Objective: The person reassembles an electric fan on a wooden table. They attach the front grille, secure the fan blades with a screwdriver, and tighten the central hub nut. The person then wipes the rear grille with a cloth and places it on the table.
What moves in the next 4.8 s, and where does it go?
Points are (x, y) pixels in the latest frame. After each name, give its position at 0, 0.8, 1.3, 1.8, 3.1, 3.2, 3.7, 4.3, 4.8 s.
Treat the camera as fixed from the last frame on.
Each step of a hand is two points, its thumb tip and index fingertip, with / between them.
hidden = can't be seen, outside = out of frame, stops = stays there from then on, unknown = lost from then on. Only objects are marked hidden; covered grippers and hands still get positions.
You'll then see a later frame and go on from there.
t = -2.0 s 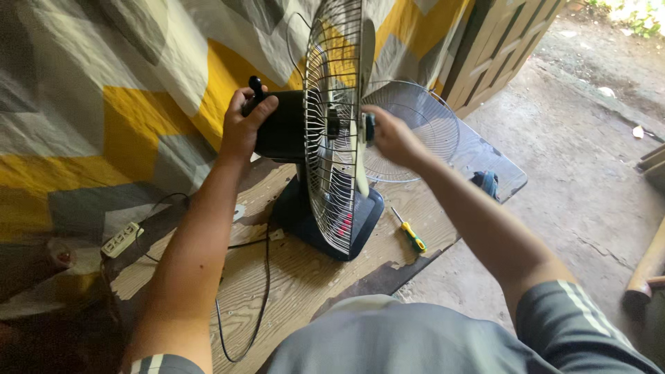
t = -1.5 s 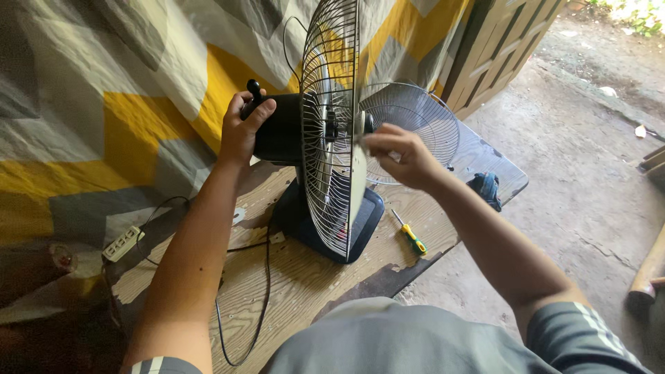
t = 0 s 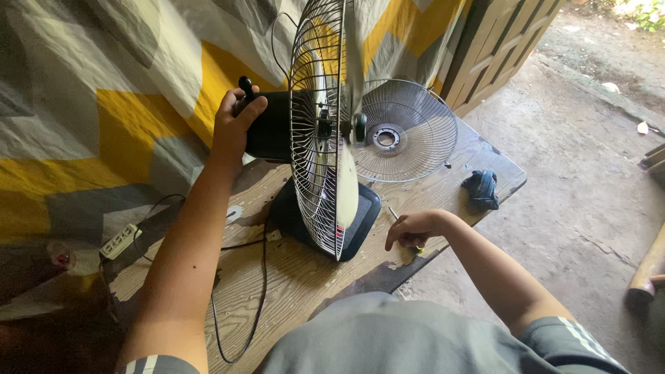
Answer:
electric desk fan: (317, 142) (314, 140) (309, 138) (308, 143) (300, 151) (305, 145) (303, 152) (303, 149) (310, 149)
left hand: (262, 101)/(257, 92) (256, 93)/(260, 76) (249, 87)/(253, 77) (253, 199)/(265, 199) (318, 246)/(286, 238) (322, 249)/(290, 239) (286, 232)/(312, 225) (264, 225)/(270, 220) (246, 215)/(254, 210)
right hand: (392, 242)/(389, 251) (399, 195)/(391, 195) (395, 211)/(387, 211) (399, 204)/(391, 205) (352, 223)/(365, 201) (358, 206)/(364, 192) (392, 147)/(356, 160) (360, 160)/(359, 158) (354, 171)/(354, 171)

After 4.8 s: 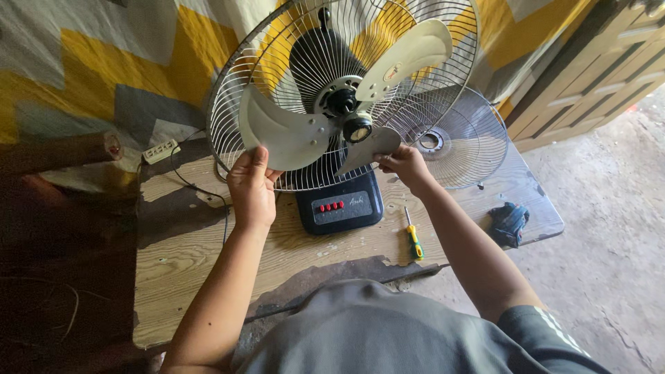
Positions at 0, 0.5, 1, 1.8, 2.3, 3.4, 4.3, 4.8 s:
round wire front grille: (435, 139) (435, 139) (435, 139) (435, 139) (435, 139) (448, 138) (408, 207) (402, 211)
left hand: (260, 150)/(269, 148) (271, 211)/(232, 198) (234, 152)/(240, 135) (228, 131)/(238, 124) (261, 221)/(268, 223) (288, 281)/(294, 288) (305, 230)/(318, 237) (338, 224)/(337, 209)
right hand: (378, 157)/(378, 157) (455, 114)/(456, 105) (439, 108)/(432, 107) (439, 110)/(434, 106) (426, 188)/(424, 197) (472, 171)/(468, 172) (485, 241)/(471, 236) (478, 252)/(463, 242)

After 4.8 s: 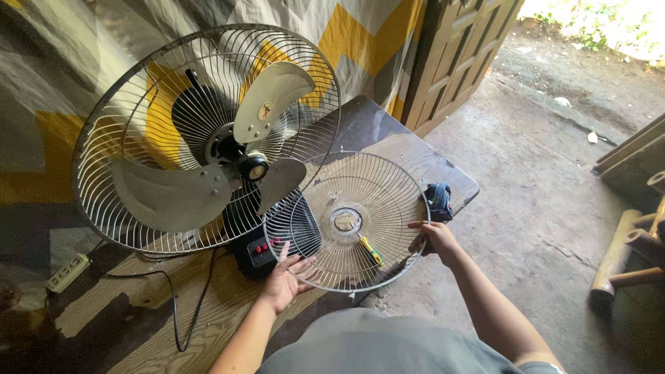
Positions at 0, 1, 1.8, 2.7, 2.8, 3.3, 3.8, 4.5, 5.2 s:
round wire front grille: (346, 220) (335, 239) (354, 251) (297, 303) (291, 310) (238, 349) (201, 369) (235, 337) (347, 279)
yellow and green screwdriver: (368, 247) (368, 247) (368, 247) (363, 234) (363, 231) (327, 284) (252, 274) stops
dark blue cloth: (437, 202) (437, 202) (437, 202) (437, 202) (437, 202) (437, 202) (437, 202) (437, 202) (438, 187)
left hand: (292, 257)/(287, 243) (290, 288)/(282, 256) (319, 319)/(292, 286) outside/(246, 361) outside/(241, 371) outside outside outside (309, 369)/(280, 325)
right hand: (423, 229)/(409, 226) (357, 245)/(374, 208) (367, 249)/(357, 223) (365, 247)/(372, 229) (363, 244)/(371, 231) (334, 290)/(332, 279) (256, 280)/(244, 271) (337, 270)/(326, 251) (426, 196)/(439, 183)

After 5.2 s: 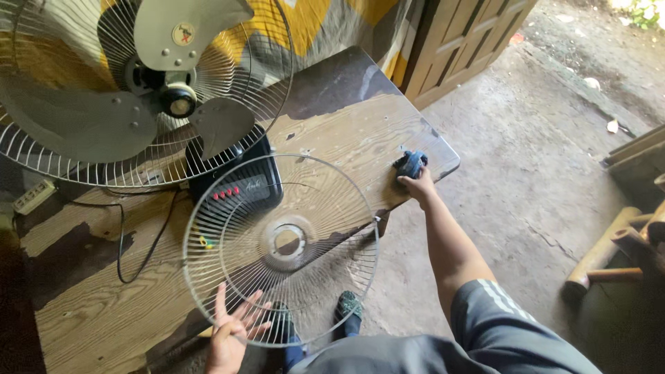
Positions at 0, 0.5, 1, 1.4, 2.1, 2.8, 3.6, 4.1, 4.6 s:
round wire front grille: (284, 246) (327, 220) (350, 198) (356, 202) (347, 206) (353, 197) (347, 186) stops
black power cord with white plug: (122, 231) (122, 231) (122, 231) (122, 231) (103, 186) (140, 214) (154, 287) (164, 262) (182, 253)
left hand: (239, 325)/(222, 282) (285, 267)/(268, 243) (299, 236)/(298, 229) (150, 219)/(130, 205) (139, 191)/(131, 191) (143, 198)/(140, 195) (126, 299)/(147, 298) (158, 290)/(134, 289) (165, 268)/(123, 257)
right hand: (398, 175)/(416, 162) (407, 177)/(410, 180) (410, 190)/(427, 180) (422, 188)/(453, 193) (404, 191)/(438, 198) (403, 190)/(429, 193) (403, 180)/(424, 179) (399, 186)/(423, 180) (408, 193)/(423, 196)

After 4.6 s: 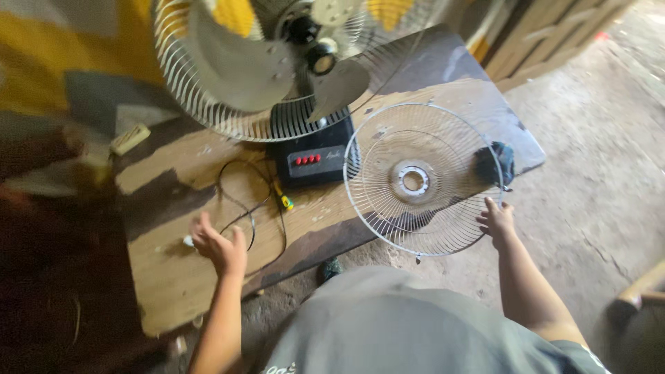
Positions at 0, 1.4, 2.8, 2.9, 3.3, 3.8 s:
round wire front grille: (418, 180) (414, 190) (455, 145) (456, 142) (472, 155) (463, 156)
dark blue cloth: (495, 164) (502, 166) (465, 129) (463, 112) (439, 98) (441, 130)
left hand: (237, 230)/(204, 214) (366, 221)/(357, 207) (409, 135)/(404, 109) (409, 127)/(407, 101) (403, 128)/(406, 106) (395, 133)/(400, 111)
right hand: (484, 191)/(497, 195) (495, 150)/(518, 150) (461, 127)/(467, 107) (455, 122)/(472, 91) (439, 124)/(446, 96) (442, 149)/(446, 125)

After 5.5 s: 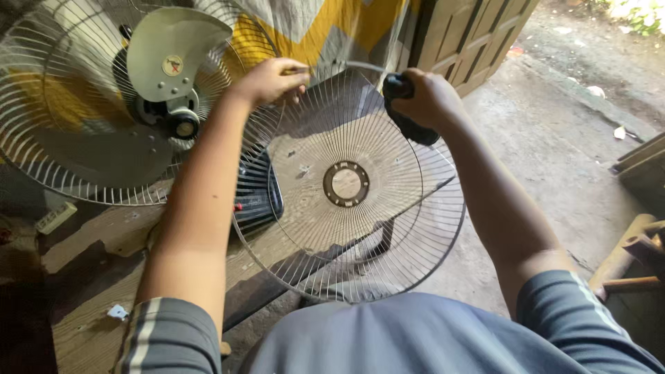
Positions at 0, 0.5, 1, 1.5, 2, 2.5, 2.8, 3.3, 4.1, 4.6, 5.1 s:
round wire front grille: (346, 183) (342, 182) (344, 178) (345, 178) (342, 145) (349, 185) (350, 186) (352, 189) (355, 183) (353, 184) (349, 180)
dark blue cloth: (405, 106) (389, 95) (346, 70) (340, 129) (358, 104) (322, 96) (308, 118) (341, 161) (312, 78) (315, 113) (351, 157)
left hand: (307, 76)/(310, 74) (319, 62)/(314, 69) (326, 49)/(320, 59) (326, 49)/(317, 59) (265, 21)/(262, 32) (284, 74)/(284, 88) (288, 73)/(286, 87) (302, 85)/(299, 91) (289, 47)/(310, 69) (294, 64)/(304, 64) (295, 78)/(293, 62)
right hand: (395, 104)/(397, 81) (386, 108)/(395, 66) (353, 84)/(353, 67) (349, 141)/(344, 120) (360, 114)/(363, 93) (329, 106)/(319, 82) (318, 130)/(305, 106) (343, 182)/(333, 150) (316, 98)/(310, 65) (322, 133)/(313, 104) (344, 163)/(335, 124)

